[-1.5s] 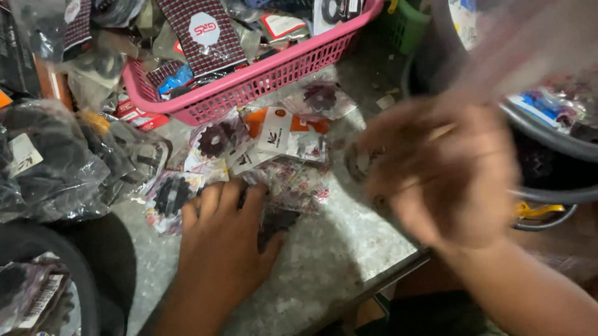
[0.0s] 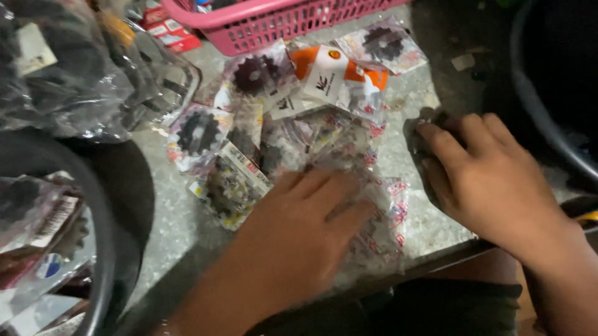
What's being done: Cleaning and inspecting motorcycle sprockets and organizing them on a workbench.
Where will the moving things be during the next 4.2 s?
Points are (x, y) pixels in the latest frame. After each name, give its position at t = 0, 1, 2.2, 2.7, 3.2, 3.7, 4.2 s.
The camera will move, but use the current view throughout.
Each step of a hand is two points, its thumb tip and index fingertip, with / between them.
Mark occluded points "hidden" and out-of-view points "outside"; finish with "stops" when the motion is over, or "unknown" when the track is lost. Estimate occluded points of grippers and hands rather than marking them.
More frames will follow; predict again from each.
dirty beige rag: (432, 149) (405, 145) (412, 147) (411, 149) (410, 149) (428, 192) (424, 146)
clear sprocket packet with red GRS logos: (374, 224) (393, 217) (398, 208) (398, 213) (397, 211) (396, 223) (393, 203)
left hand: (348, 236)/(363, 204) (350, 245)/(370, 197) (354, 239)/(367, 210) (350, 245)/(364, 217) (350, 246)/(358, 229) (359, 248)/(359, 237) (367, 260)/(374, 247)
right hand: (433, 164)/(426, 125) (423, 179)/(399, 155) (424, 166)/(421, 149) (421, 170)/(418, 150) (422, 170)/(417, 150) (423, 169)/(409, 149) (435, 182)/(412, 162)

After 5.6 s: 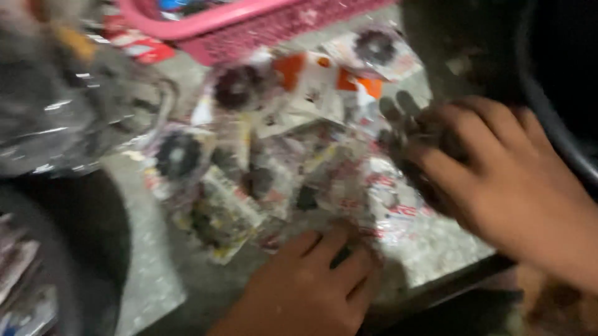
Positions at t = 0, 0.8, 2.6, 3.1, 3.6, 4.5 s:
dirty beige rag: (425, 154) (477, 149) (477, 149) (477, 149) (424, 141) (393, 149)
clear sprocket packet with red GRS logos: (374, 201) (384, 216) hidden hidden hidden hidden
red and white GRS sprocket packet: hidden hidden (337, 233) (351, 234) (362, 231) (367, 229)
left hand: (359, 283)/(364, 262) (280, 209)/(277, 192) (287, 223)/(293, 199) (305, 236)/(315, 210) (322, 274)/(335, 254) (344, 281)/(345, 251)
right hand: (429, 193)/(409, 153) (503, 207)/(456, 206) (545, 233)/(525, 247) (500, 222)/(496, 158) (471, 188)/(430, 134) (416, 187)/(388, 158)

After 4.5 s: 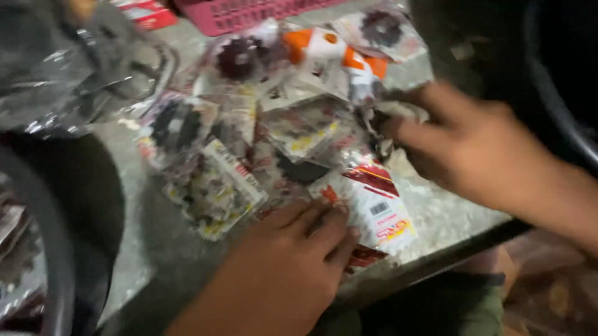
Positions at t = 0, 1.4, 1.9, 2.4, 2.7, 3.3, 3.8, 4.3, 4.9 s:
dirty beige rag: (397, 135) (363, 244) (369, 243) (471, 101) (471, 101) (471, 101) (471, 101) (471, 101) (404, 165)
red and white GRS sprocket packet: (366, 213) (359, 185) (365, 187) (381, 223) (372, 221) (394, 235) hidden hidden hidden
sprocket packet with yellow dots and brand strip: (215, 189) (215, 189) (215, 189) (215, 189) (237, 151) (304, 242) (293, 252) (343, 223) (333, 222)
left hand: (342, 262)/(344, 233) (342, 265)/(349, 238) (342, 266)/(340, 248) (294, 223)/(303, 189) (261, 219)/(273, 188) (288, 220)/(301, 199) (282, 221)/(288, 201) (305, 206)/(313, 173) (302, 266)/(312, 191)
right hand: (414, 176)/(389, 147) (389, 229)/(361, 181) (406, 220)/(384, 206) (390, 190)/(385, 142) (378, 219)/(377, 169) (397, 183)/(402, 175) outside (416, 195)/(409, 141) (425, 196)/(387, 173)

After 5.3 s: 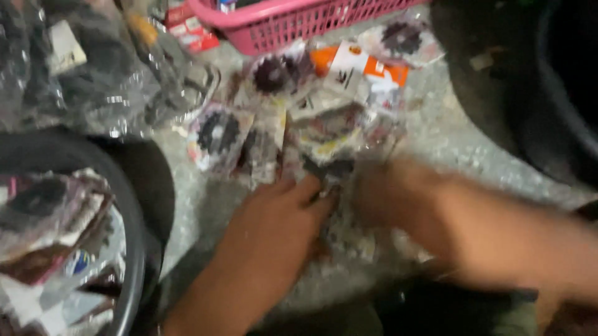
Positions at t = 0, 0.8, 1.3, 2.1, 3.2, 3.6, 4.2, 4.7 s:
dirty beige rag: (383, 210) (474, 131) (474, 131) (474, 131) (474, 131) (474, 131) (434, 182) (388, 161)
sprocket packet with yellow dots and brand strip: (348, 229) (371, 257) (385, 171) hidden hidden hidden hidden hidden
second red and white GRS sprocket packet: hidden hidden hidden hidden (364, 208) (384, 220) (399, 232) (385, 232)
left hand: (317, 242)/(332, 201) (330, 241)/(336, 236) (300, 193)/(309, 167) (248, 160)/(245, 149) (338, 207)/(361, 200) (348, 259)/(366, 238) (388, 268)/(389, 261) (395, 287)/(379, 259)
right hand: (388, 247)/(362, 236) (410, 288)/(374, 205) (446, 178)/(427, 156) (430, 186)/(421, 136) unknown

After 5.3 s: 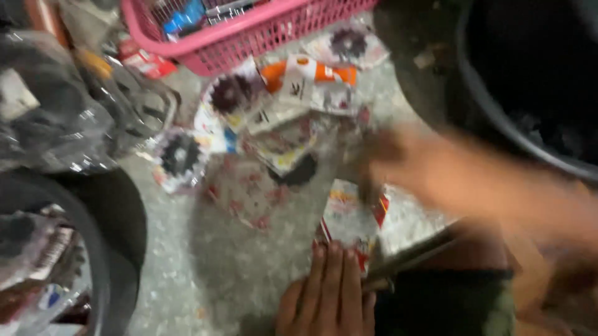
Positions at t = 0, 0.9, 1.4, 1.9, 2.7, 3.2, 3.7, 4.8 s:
dirty beige rag: (372, 168) (439, 160) (439, 160) (387, 149) (288, 231) (331, 139) hidden (313, 218)
second red and white GRS sprocket packet: (350, 222) (323, 228) (339, 140) outside stops
bare black sprocket: (294, 170) hidden hidden (312, 157) (311, 198) (311, 222) hidden hidden
left hand: (374, 294)/(353, 258) (292, 178)/(284, 172) (267, 174)/(270, 146) (281, 168)/(292, 142) (266, 165)/(312, 146) (312, 183)/(335, 202) outside (223, 114)/(239, 88)
right hand: (400, 207)/(375, 199) (383, 226)/(356, 210) (488, 121)/(455, 98) (396, 187)/(380, 143) (320, 243)/(280, 172) (341, 144)/(318, 90) (325, 175)/(312, 149) (323, 227)/(302, 203)

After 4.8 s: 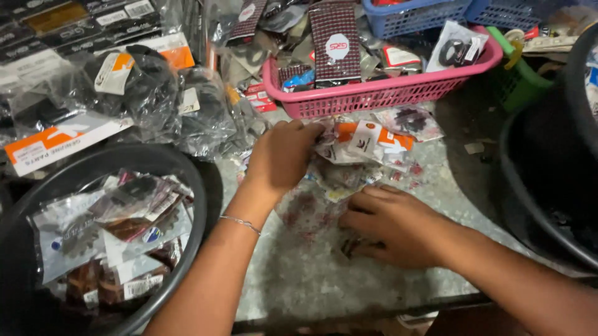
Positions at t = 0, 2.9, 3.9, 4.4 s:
dirty beige rag: (353, 238) hidden (350, 223) (391, 175)
dark sprocket in clear pinkish packet: (320, 135) outside hidden hidden
third red and white GRS sprocket packet: hidden (348, 239) (382, 215) (381, 223)
left hand: (304, 146)/(320, 131) (325, 247)/(338, 209) (348, 267)/(356, 248) (344, 263)/(358, 223)
right hand: (359, 250)/(347, 225) (508, 203)/(481, 188) (415, 280)/(371, 236) (426, 218)/(395, 195)

